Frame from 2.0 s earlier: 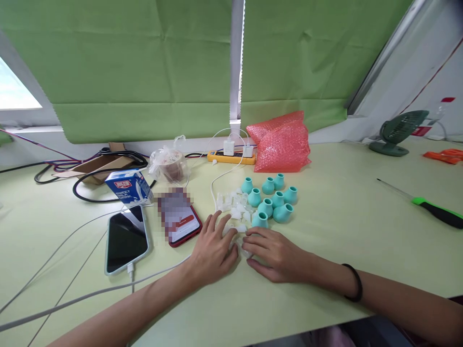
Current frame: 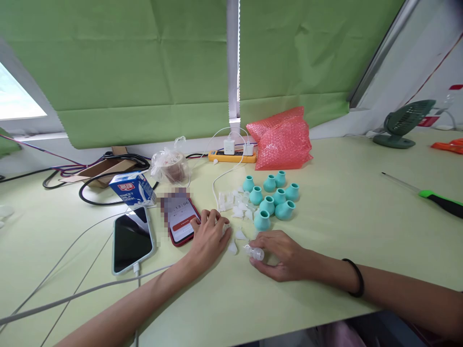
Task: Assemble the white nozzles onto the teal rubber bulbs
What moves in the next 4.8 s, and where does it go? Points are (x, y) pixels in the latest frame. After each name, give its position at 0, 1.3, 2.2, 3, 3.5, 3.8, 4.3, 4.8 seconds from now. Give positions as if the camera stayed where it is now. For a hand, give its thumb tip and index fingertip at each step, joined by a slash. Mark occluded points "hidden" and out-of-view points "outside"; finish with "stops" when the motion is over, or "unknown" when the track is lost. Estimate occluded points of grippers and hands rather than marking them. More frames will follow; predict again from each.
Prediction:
clear plastic connector tube: (254, 253) (254, 242) (255, 243) (248, 246) stops
left hand: (227, 227)/(228, 224) (243, 247)/(254, 239) (238, 253)/(253, 238) (251, 254)/(251, 236) (251, 255)/(251, 238) (250, 256)/(250, 244) (251, 255)/(251, 240) (245, 253)/(252, 240)
right hand: (254, 260)/(250, 248) (254, 250)/(252, 241) (254, 249)/(254, 241) (253, 253)/(252, 247) (253, 250)/(253, 249) stops

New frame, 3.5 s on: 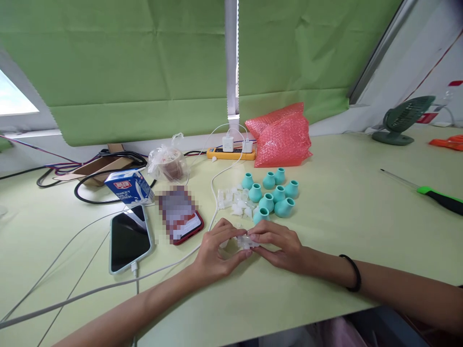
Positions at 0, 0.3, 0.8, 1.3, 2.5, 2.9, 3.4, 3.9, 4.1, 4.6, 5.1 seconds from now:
teal rubber bulb: (260, 216) (260, 216) (260, 216) (260, 216) (267, 226) (270, 237) (272, 242) (270, 243) (270, 244) (270, 259) (268, 257)
clear plastic connector tube: (247, 242) (247, 243) (247, 241) (248, 242) (242, 238) (247, 241) (248, 238) (247, 246) (250, 248) (249, 266) (246, 260)
left hand: (251, 253)/(251, 236) (250, 254)/(250, 242) (251, 253)/(250, 238) (244, 251)/(252, 238) (243, 249)/(243, 234) (244, 251)/(243, 242) (250, 244)/(246, 239) (248, 258)/(256, 252) (248, 259)/(259, 254) (246, 273)/(258, 253) (224, 242)/(222, 241)
right hand: (253, 248)/(253, 247) (255, 246)/(254, 251) (254, 245)/(258, 249) (254, 248)/(257, 250) (264, 237)/(270, 225) (263, 240)/(259, 231) (264, 240)/(257, 234) (259, 254)/(253, 246) (257, 260)/(253, 250) (258, 281)/(254, 263) (252, 270)/(250, 258)

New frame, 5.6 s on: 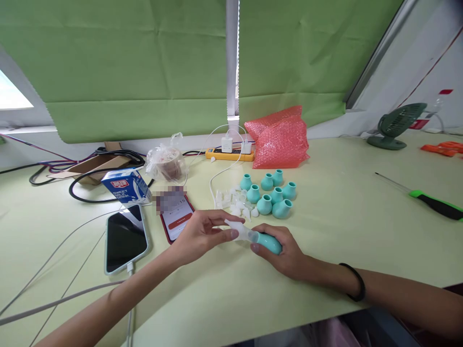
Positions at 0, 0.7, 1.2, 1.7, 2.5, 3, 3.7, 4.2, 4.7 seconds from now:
teal rubber bulb: (269, 243) (271, 247) (270, 251) (270, 252) (272, 254) (273, 268) (298, 177) (295, 179) (295, 179)
clear plastic connector tube: (251, 236) (253, 238) (251, 238) (249, 239) (253, 238) (254, 246) (305, 167) (299, 169) (299, 169)
white cone nozzle tip: (237, 227) (239, 229) (239, 229) (238, 231) (243, 228) (247, 234) (310, 160) (303, 163) (303, 163)
left hand: (240, 233)/(244, 224) (242, 232)/(249, 231) (242, 234)/(249, 235) (242, 236)/(251, 238) (248, 247)/(256, 233) (249, 250)/(252, 251) (235, 250)/(245, 240) (228, 242)/(241, 233) (237, 248)/(246, 238)
right hand: (251, 245)/(252, 242) (252, 247)/(253, 247) (252, 242)/(255, 253) (252, 240)/(250, 253) (256, 229)/(251, 248) (261, 247)/(252, 260) (301, 167)/(301, 168) (302, 168)/(311, 159) (256, 252)/(254, 249)

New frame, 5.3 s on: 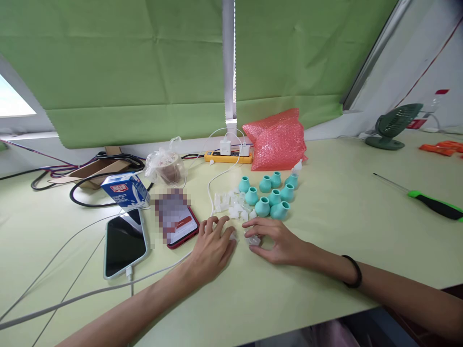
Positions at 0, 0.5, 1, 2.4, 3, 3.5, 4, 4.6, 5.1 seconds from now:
teal rubber bulb: (262, 207) (262, 207) (262, 207) (262, 207) (262, 207) (262, 207) (262, 207) (262, 205) (245, 214)
clear plastic connector tube: (253, 240) (253, 239) (246, 241) (245, 238) (249, 243) (243, 243) (243, 250) (284, 184) (276, 206)
left hand: (233, 240)/(238, 232) (233, 241)/(237, 243) (237, 243)/(241, 237) (235, 249)/(245, 235) (235, 252)/(247, 240) (247, 253)/(247, 237) (249, 258)/(247, 253) (271, 207)/(266, 192) (253, 221)/(252, 213)
right hand: (252, 245)/(246, 240) (249, 245)/(243, 238) (245, 249)/(243, 241) (245, 247)/(247, 236) (247, 249)/(254, 247) (250, 251)/(249, 245) (249, 252)/(241, 250) (280, 190)/(279, 175) (276, 216)/(279, 201)

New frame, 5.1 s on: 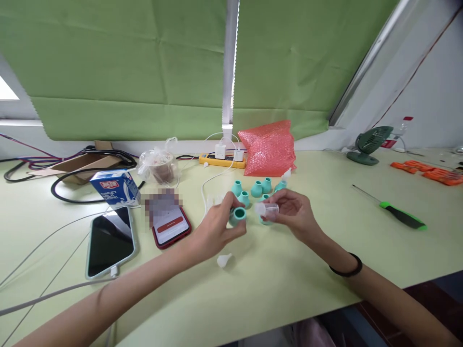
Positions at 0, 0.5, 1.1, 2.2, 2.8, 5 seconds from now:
teal rubber bulb: (237, 216) (222, 254) (222, 266) (198, 249) (202, 257) (296, 196)
clear plastic connector tube: (267, 209) (242, 249) (239, 262) (218, 247) (222, 257) (301, 186)
white cone nozzle tip: (224, 260) hidden hidden (236, 244) (234, 255) (306, 180)
left hand: (244, 223)/(245, 215) (234, 260)/(229, 250) (231, 270)/(225, 264) (213, 255)/(214, 247) (217, 264)/(217, 257) (200, 242)/(205, 235)
right hand: (266, 219)/(270, 205) (245, 258)/(240, 248) (239, 270)/(232, 262) (232, 254)/(232, 242) (231, 267)/(229, 258) (304, 176)/(312, 178)

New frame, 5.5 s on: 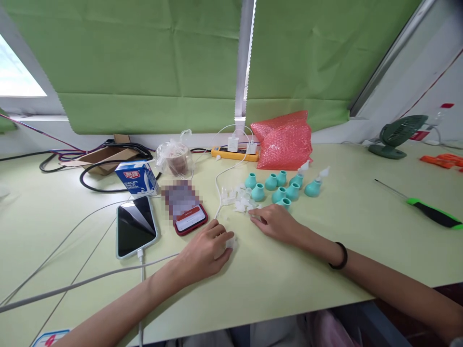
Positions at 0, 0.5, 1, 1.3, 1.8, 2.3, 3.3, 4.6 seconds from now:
clear plastic connector tube: (231, 243) (236, 243) (236, 254) (236, 245) (232, 241) (233, 242) (231, 242) (237, 244)
left hand: (230, 247)/(238, 239) (225, 241)/(237, 237) (224, 264)/(241, 245) (234, 252)/(240, 242) (234, 247)/(235, 242) (235, 245)/(231, 249) stops
right hand: (252, 219)/(248, 217) (250, 217)/(248, 212) (252, 217)/(248, 215) (251, 220)/(249, 219) (240, 243)/(236, 238) (239, 244)/(233, 238) (241, 248)/(232, 240) (243, 249)/(235, 241)

